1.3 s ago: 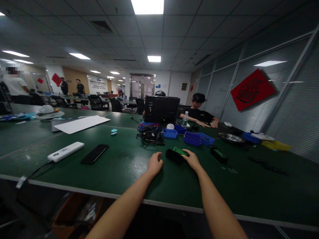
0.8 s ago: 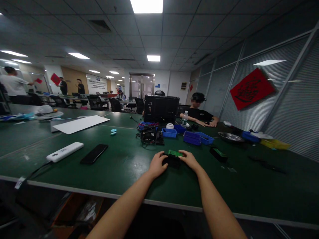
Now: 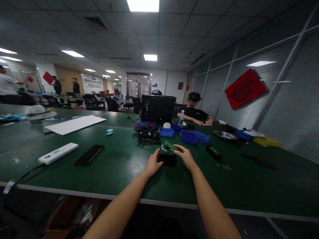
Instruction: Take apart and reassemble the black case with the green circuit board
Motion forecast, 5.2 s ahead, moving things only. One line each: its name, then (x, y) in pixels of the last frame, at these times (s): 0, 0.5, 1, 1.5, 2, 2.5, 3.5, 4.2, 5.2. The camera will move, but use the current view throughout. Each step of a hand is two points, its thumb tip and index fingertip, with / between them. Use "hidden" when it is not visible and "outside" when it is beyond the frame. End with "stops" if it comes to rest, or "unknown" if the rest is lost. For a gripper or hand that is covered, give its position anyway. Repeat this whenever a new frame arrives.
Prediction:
black plastic case: (167, 158) (168, 160) (167, 160) (183, 153) (182, 153) (180, 152) (173, 152) (161, 155) (139, 150)
green circuit board: (170, 147) (167, 153) (167, 157) (185, 150) (182, 151) hidden hidden hidden hidden
right hand: (175, 151)/(174, 145) (172, 157)/(171, 151) (171, 162)/(169, 152) (183, 152)/(188, 151) (183, 152)/(186, 151) (180, 155)/(184, 151) (170, 155)/(172, 149) (166, 154)/(165, 149) (171, 153)/(170, 152)

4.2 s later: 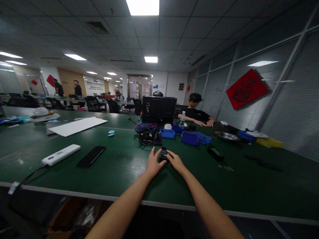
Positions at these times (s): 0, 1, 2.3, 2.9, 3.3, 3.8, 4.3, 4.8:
black plastic case: (162, 156) (140, 151) (153, 154) (167, 156) (190, 152) (196, 152) (188, 152) (181, 152)
left hand: (164, 162)/(161, 150) (141, 156)/(142, 148) (157, 160)/(157, 152) (157, 158)/(153, 148) (157, 158)/(152, 148) (158, 159)/(153, 148) stops
right hand: (168, 155)/(166, 151) (172, 154)/(171, 153) (172, 155)/(170, 153) (166, 160)/(168, 149) (189, 156)/(195, 151) (194, 154)/(202, 155) (186, 153)/(192, 155) (178, 153)/(182, 153)

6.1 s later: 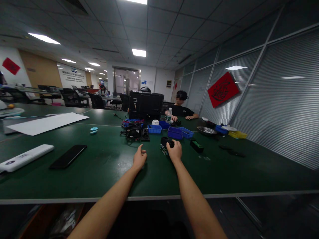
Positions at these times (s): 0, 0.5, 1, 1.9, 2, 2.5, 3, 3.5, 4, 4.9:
black plastic case: (167, 143) (174, 145) (173, 145) (180, 147) (180, 147) (180, 147) (177, 145) (166, 139) (163, 150) (163, 150)
green circuit board: (164, 150) (164, 150) (164, 150) (165, 147) (165, 147) (167, 148) (169, 149) hidden hidden (171, 147)
right hand: (169, 143)/(172, 140) (179, 144)/(177, 145) (174, 146)/(178, 145) (165, 151)/(166, 145) (167, 149)/(168, 146) (168, 149)/(170, 146) (177, 147)/(180, 143) (167, 143)/(171, 139) (169, 144)/(171, 144) (174, 150)/(175, 146)

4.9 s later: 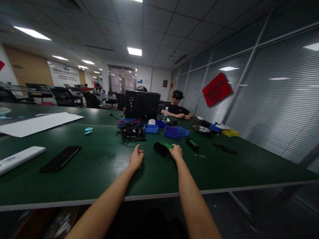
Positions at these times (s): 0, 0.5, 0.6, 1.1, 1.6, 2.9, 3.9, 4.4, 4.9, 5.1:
black plastic case: (160, 149) (160, 149) (160, 149) (160, 149) (160, 150) (167, 147) (158, 148) (142, 148) (121, 146) (110, 144)
green circuit board: (167, 145) (162, 141) (161, 142) (161, 144) (161, 146) hidden hidden hidden hidden hidden
left hand: (142, 154)/(140, 145) (142, 154)/(140, 145) (142, 153)/(140, 145) (142, 154)/(140, 145) (142, 154)/(139, 145) (142, 154)/(140, 145) (146, 152)/(142, 144) (145, 156)/(146, 147) (125, 151)/(125, 144) (114, 150)/(113, 143)
right hand: (170, 149)/(172, 145) (163, 144)/(165, 141) (162, 145)/(164, 142) (163, 147)/(165, 144) (160, 150)/(164, 146) (168, 150)/(171, 147) (159, 147)/(159, 142) (154, 150)/(151, 151) stops

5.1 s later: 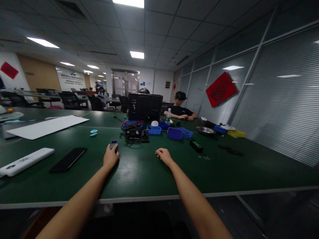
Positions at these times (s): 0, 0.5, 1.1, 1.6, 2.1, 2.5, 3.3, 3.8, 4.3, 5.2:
black plastic case: (114, 146) (99, 146) (97, 147) (108, 146) (126, 147) (130, 147) (140, 147) (141, 147) (146, 149) (152, 148)
left hand: (118, 152)/(117, 145) (104, 151)/(102, 144) (101, 150)/(92, 148) (112, 150)/(105, 147) (129, 153)/(124, 149) (132, 153)/(127, 149) (142, 154)/(137, 149) (143, 153)/(138, 149) (148, 155)/(143, 149) (148, 155)/(146, 160)

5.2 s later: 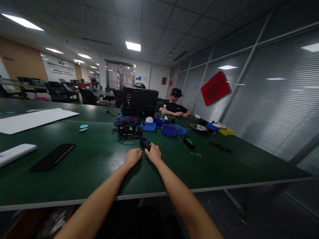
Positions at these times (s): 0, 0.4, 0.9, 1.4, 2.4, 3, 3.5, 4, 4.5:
black plastic case: (146, 144) (162, 142) (170, 142) (172, 136) (156, 145) stops
right hand: (146, 149)/(150, 145) (161, 146)/(166, 144) (168, 146)/(174, 145) (171, 139)/(177, 137) (160, 142)/(162, 145) (158, 143)/(160, 145) (168, 146)/(173, 142) (168, 144)/(173, 143) (170, 143)/(169, 145)

